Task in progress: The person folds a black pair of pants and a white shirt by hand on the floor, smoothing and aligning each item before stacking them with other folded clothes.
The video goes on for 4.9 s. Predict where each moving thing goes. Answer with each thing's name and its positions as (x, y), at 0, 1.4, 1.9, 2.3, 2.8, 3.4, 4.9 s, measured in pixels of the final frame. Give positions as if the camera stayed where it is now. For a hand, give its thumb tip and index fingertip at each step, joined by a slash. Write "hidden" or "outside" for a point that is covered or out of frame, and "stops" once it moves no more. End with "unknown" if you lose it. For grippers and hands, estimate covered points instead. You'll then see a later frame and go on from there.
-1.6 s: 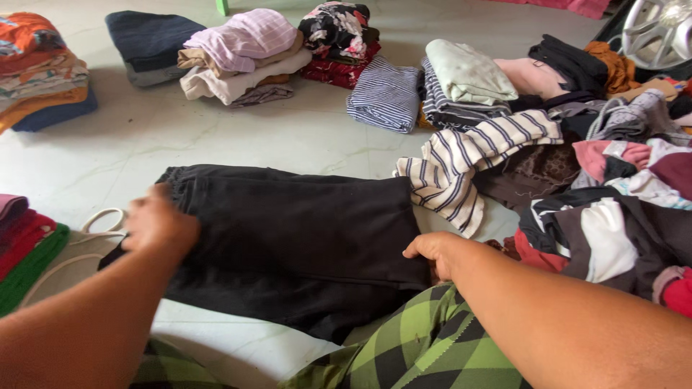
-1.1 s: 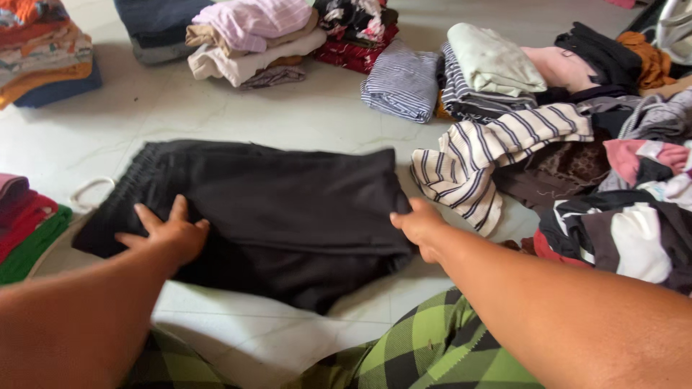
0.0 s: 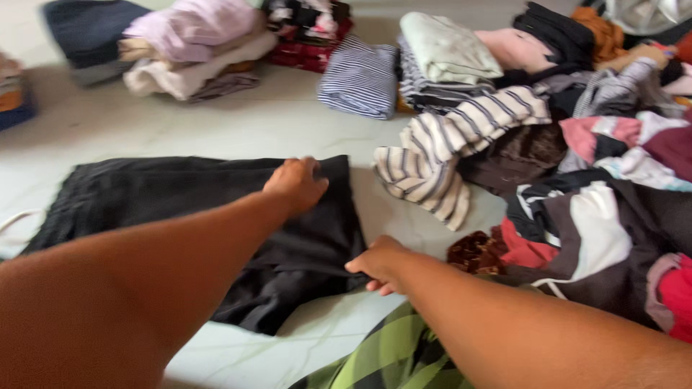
black drawstring pants: (211, 227) (282, 237) (263, 239) (267, 243) (268, 240) (301, 233) (240, 207)
left hand: (328, 182)/(316, 164) (298, 196)/(333, 227) (280, 253)/(274, 243) (277, 254)/(270, 239) (281, 251)/(269, 232) (318, 260)/(310, 227) (283, 254)/(274, 246)
right hand: (349, 267)/(364, 263) (328, 211)/(348, 189) (349, 247)/(362, 242) (340, 238)/(340, 244) (339, 247)/(369, 229) (437, 227)/(437, 236) (330, 250)/(316, 234)

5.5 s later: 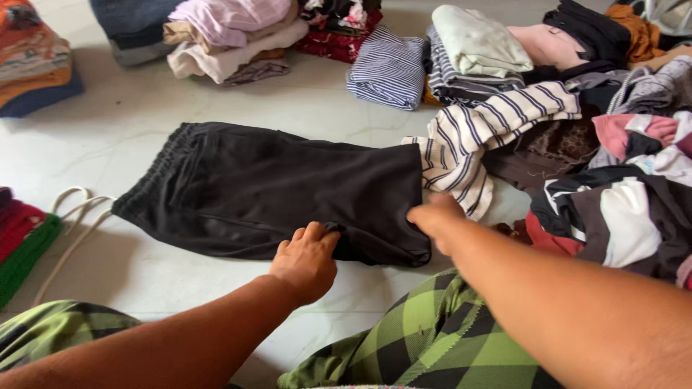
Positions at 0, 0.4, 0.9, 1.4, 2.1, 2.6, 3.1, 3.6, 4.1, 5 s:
black drawstring pants: (281, 194) (291, 193) (300, 210) (300, 217) (300, 208) (310, 219) (302, 223) (306, 239) (298, 224) (305, 294)
left hand: (328, 257)/(336, 230) (358, 247)/(358, 222) (309, 190)/(346, 223) (318, 222)/(317, 198) (366, 222)/(362, 200) (262, 183)/(302, 210) (278, 218)/(271, 217) (271, 234)/(263, 236) (268, 231)/(245, 238) (131, 303)/(111, 302)
right hand: (407, 216)/(416, 208) (420, 192)/(414, 196) (329, 209)/(337, 186) (377, 233)/(394, 237) (382, 214)/(401, 208) (277, 236)/(295, 197) (324, 203)/(329, 164) (283, 207)/(285, 173) (338, 222)/(365, 201) (48, 285)/(59, 257)

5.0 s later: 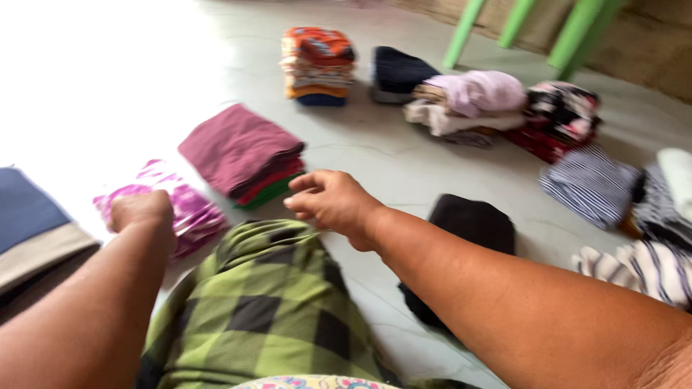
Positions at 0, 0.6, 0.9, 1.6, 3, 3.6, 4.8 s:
black drawstring pants: (465, 232) (465, 232) (465, 232) (465, 232) (465, 232) (428, 317) (422, 311)
purple and white tie-dye garment: (173, 205) (115, 216) (108, 220) (411, 206) (443, 252) (442, 251) (433, 243)
left hand: (286, 245)/(271, 237) (129, 224)/(132, 232) (112, 212)/(119, 214) (382, 175)/(398, 176) (404, 238)/(370, 254) (429, 254)/(417, 268) (419, 251)/(411, 268)
right hand: (290, 202)/(291, 190) (175, 218)/(179, 209) (218, 192)/(221, 183) (461, 176)/(405, 200) (453, 285)/(467, 300) (460, 288)/(455, 295) (455, 274)/(454, 279)

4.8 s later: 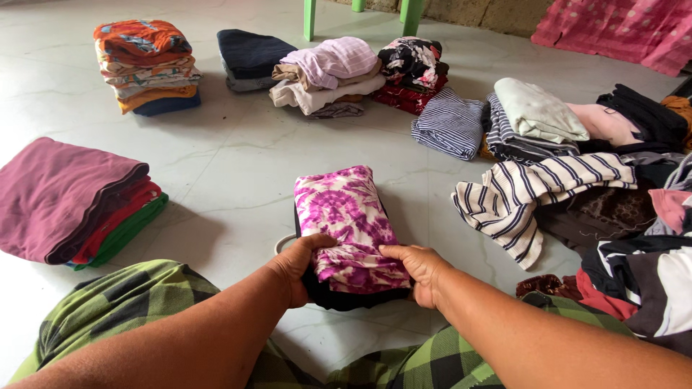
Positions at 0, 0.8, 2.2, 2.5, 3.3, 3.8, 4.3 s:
black drawstring pants: (351, 297) (320, 248) (41, 388) (58, 377) (33, 273) hidden hidden
purple and white tie-dye garment: (346, 227) (311, 198) outside outside outside hidden hidden
left hand: (336, 239)/(340, 256) (278, 185)/(307, 193) outside outside outside (414, 203)/(415, 194) (604, 266)/(603, 267)
right hand: (381, 249)/(383, 252) (346, 189)/(332, 205) (50, 301)/(72, 280) (55, 284)/(76, 275) (269, 202)/(272, 204) (475, 200)/(468, 200) (686, 249)/(688, 239)

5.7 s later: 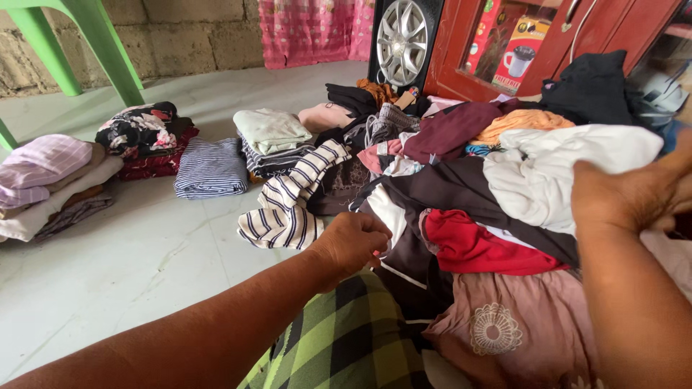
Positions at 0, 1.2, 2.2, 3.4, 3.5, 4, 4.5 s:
white long-sleeved shirt: (562, 173) (202, 191) (80, 306) (119, 321) (139, 288) (206, 267) (148, 279)
left hand: (385, 244)/(391, 241) (116, 188)/(166, 173) outside (31, 158)/(86, 158) (44, 180)/(89, 179) (173, 260)/(186, 263) outside
right hand: (564, 178)/(614, 162) (303, 213)/(313, 189) (238, 108)/(242, 111) (142, 269)/(164, 247) (193, 213)/(199, 215) (253, 154)/(228, 167) (262, 159)/(259, 165)

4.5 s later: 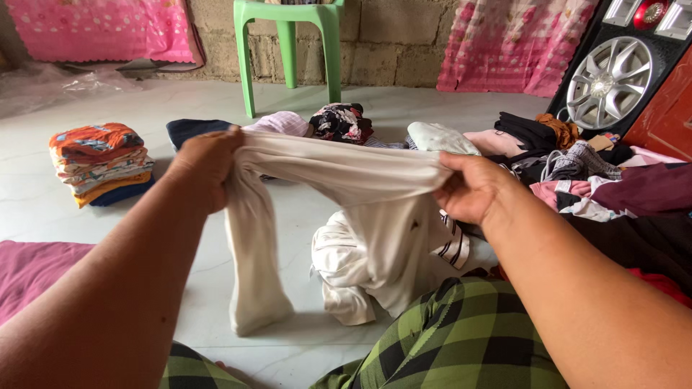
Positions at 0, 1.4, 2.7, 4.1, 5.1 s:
white long-sleeved shirt: (351, 216) (316, 275) (280, 229) (310, 295) (306, 284)
left hand: (233, 126)/(245, 137) (251, 256)/(235, 261) (197, 136)/(226, 149) (201, 277)/(192, 277) (287, 323)/(275, 320)
right hand: (439, 152)/(433, 157) (405, 253)/(405, 251) (385, 176)/(382, 176) (433, 253)/(436, 265) (349, 264)/(350, 264)

